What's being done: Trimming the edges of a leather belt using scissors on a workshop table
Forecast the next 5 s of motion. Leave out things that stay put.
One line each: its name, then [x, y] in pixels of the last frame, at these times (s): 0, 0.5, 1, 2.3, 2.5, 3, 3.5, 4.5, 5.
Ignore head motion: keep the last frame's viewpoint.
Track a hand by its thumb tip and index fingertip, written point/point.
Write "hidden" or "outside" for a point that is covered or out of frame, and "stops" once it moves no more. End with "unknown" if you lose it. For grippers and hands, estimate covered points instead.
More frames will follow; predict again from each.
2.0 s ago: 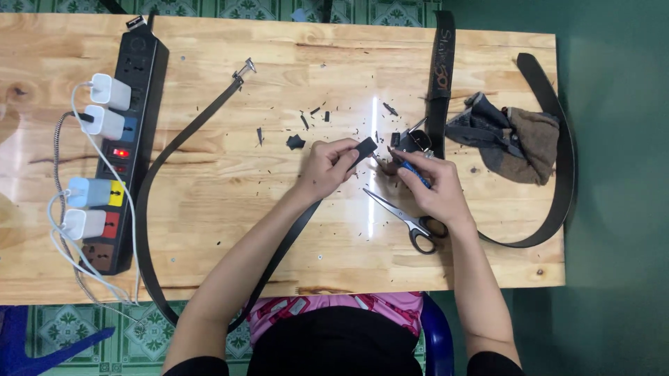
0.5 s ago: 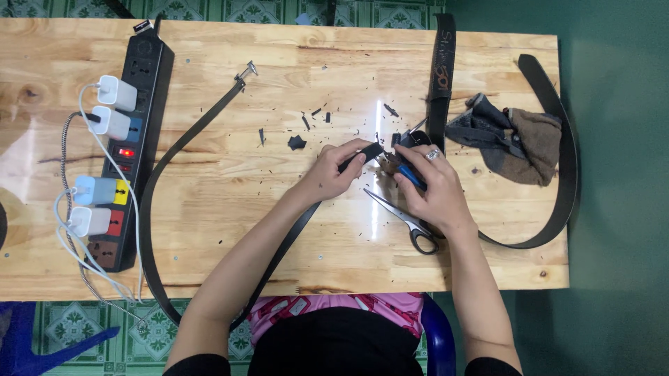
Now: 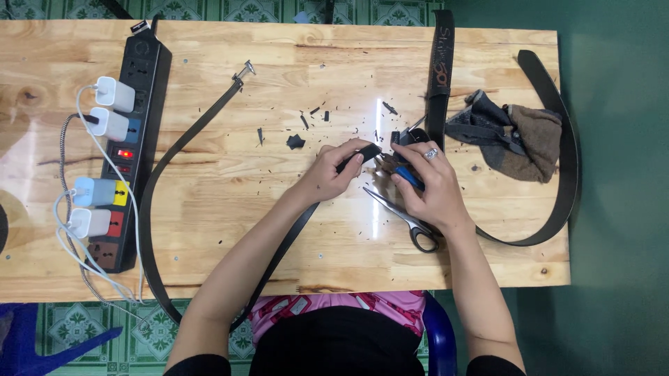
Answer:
left hand: [358, 153]/[377, 150] [358, 154]/[378, 147] [355, 157]/[371, 155] [360, 155]/[362, 170] [359, 154]/[359, 171] [358, 151]/[356, 171] [355, 151]/[354, 171] [354, 160]/[349, 169] [350, 163]/[346, 174]
right hand: [394, 172]/[392, 148] [390, 172]/[395, 144] [389, 175]/[389, 148] [387, 178]/[394, 163] [386, 178]/[393, 164] [386, 170]/[403, 180] [383, 177]/[403, 183] [384, 183]/[398, 186] [381, 183]/[396, 191]

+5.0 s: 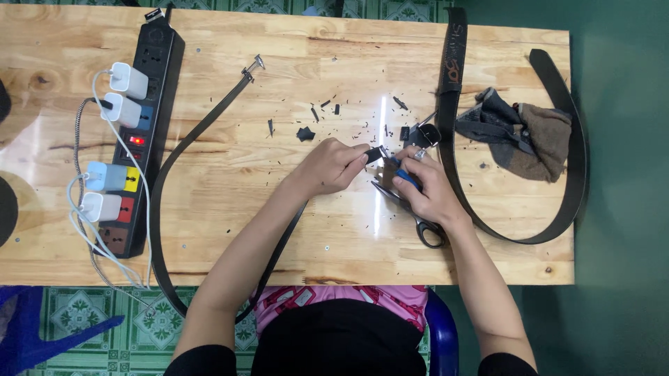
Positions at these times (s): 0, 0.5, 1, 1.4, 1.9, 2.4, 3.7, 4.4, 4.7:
black leather belt with small silver buckle: [160, 265] [161, 267] [157, 273] [148, 270] [149, 277] [146, 274] stops
blue-handled cutting pliers: [400, 171] [401, 173] [468, 146] [489, 148] stops
black-handled scissors: [413, 213] [413, 213] [413, 213] [413, 213] [420, 221] [412, 152] [375, 158] stops
left hand: [363, 155]/[357, 166] [364, 152]/[357, 166] [355, 134]/[352, 160] [353, 133]/[353, 157] [349, 129]/[353, 130] [341, 123]/[344, 135] [346, 139]/[343, 151] stops
right hand: [392, 176]/[406, 184] [393, 174]/[410, 190] [459, 149]/[474, 154] [481, 169]/[501, 163] [431, 246]/[441, 234] [404, 175]/[397, 181] [366, 200]/[386, 177] stops

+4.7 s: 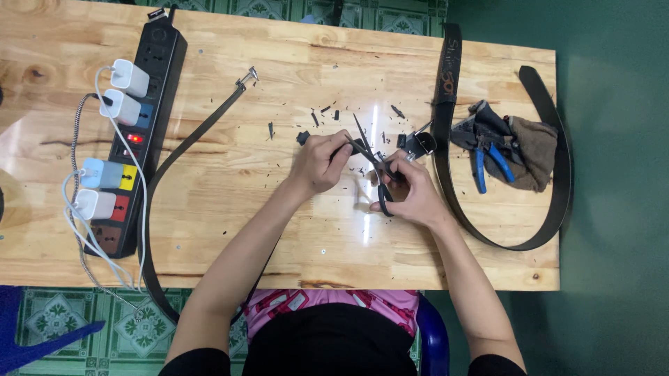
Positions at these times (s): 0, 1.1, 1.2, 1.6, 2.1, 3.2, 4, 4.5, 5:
left hand: [351, 146]/[345, 158] [354, 147]/[348, 158] [353, 147]/[349, 158] [352, 147]/[350, 156] [354, 148]/[352, 156] [356, 154]/[345, 170] [353, 154]/[340, 169] stops
right hand: [366, 208]/[387, 185] [368, 208]/[388, 184] [369, 208]/[387, 184] [375, 197]/[390, 185] [370, 202]/[383, 196] [368, 203]/[376, 198] [369, 201]/[375, 203] stops

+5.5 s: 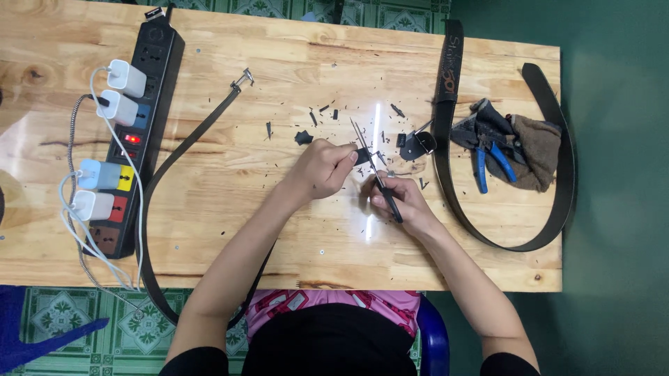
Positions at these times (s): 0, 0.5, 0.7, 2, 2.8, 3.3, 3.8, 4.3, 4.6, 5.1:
right hand: [366, 199]/[371, 205] [371, 199]/[375, 203] [377, 208]/[374, 200] [366, 210]/[374, 200] [363, 199]/[368, 203] [368, 205]/[371, 205] [372, 210]/[373, 202] [374, 210]/[375, 204] [368, 200]/[375, 206] [363, 205]/[375, 210]

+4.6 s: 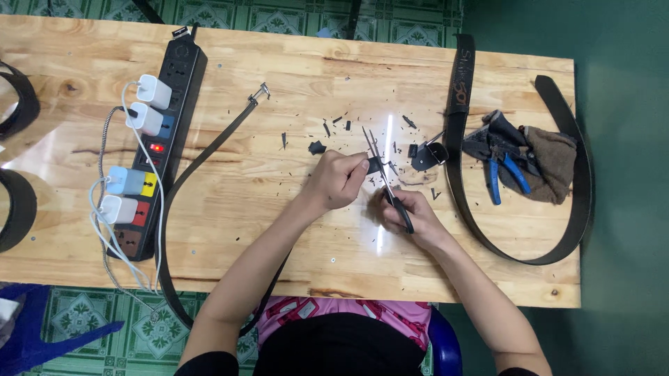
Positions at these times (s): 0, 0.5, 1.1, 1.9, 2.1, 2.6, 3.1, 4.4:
black leather belt with small silver buckle: [164, 274] [162, 275] [160, 279] [160, 279] [162, 279] [161, 277] [161, 276] [153, 283]
right hand: [379, 209]/[386, 215] [374, 214]/[386, 218] [372, 211]/[384, 218] [386, 226]/[390, 214] [387, 225]/[391, 215] [380, 223]/[384, 218] [374, 214]/[385, 217] [375, 208]/[380, 213]

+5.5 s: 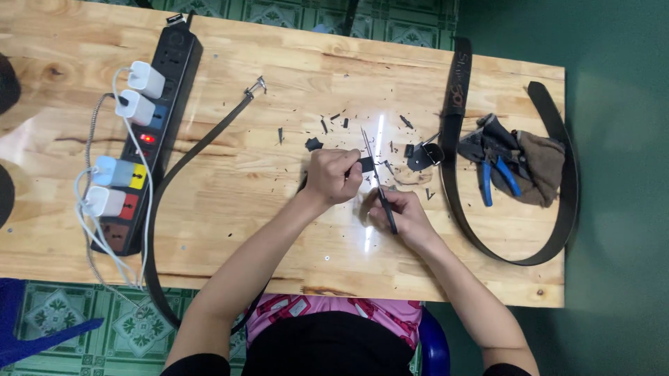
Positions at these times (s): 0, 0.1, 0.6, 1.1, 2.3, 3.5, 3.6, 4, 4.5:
black-handled scissors: [378, 183] [379, 183] [383, 185] [380, 182] [387, 192] [388, 194] [389, 196] [390, 195] [385, 193]
left hand: [361, 165]/[348, 175] [362, 163]/[348, 175] [366, 166]/[349, 181] [363, 160]/[348, 177] [372, 177]/[357, 188] [371, 179]/[355, 190] [373, 181]/[355, 190] [373, 181]/[357, 191] [368, 173]/[354, 187]
right hand: [361, 209]/[368, 213] [364, 210]/[372, 213] [364, 211]/[373, 219] [359, 209]/[367, 214] [368, 224]/[376, 229] [369, 222]/[368, 233] [372, 223]/[365, 229] [369, 223]/[371, 231] [363, 216]/[375, 236]

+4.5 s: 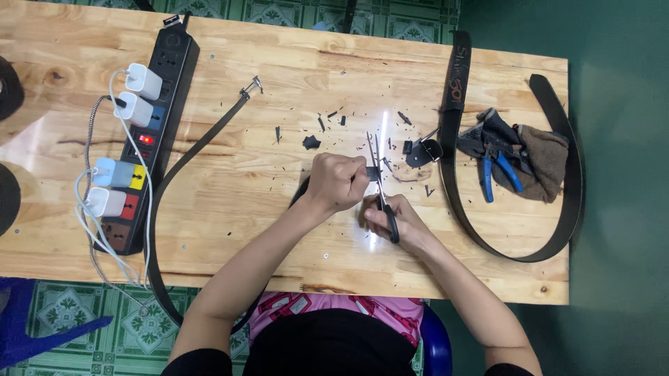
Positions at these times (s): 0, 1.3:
right hand: [359, 213]/[372, 233] [373, 220]/[358, 224]

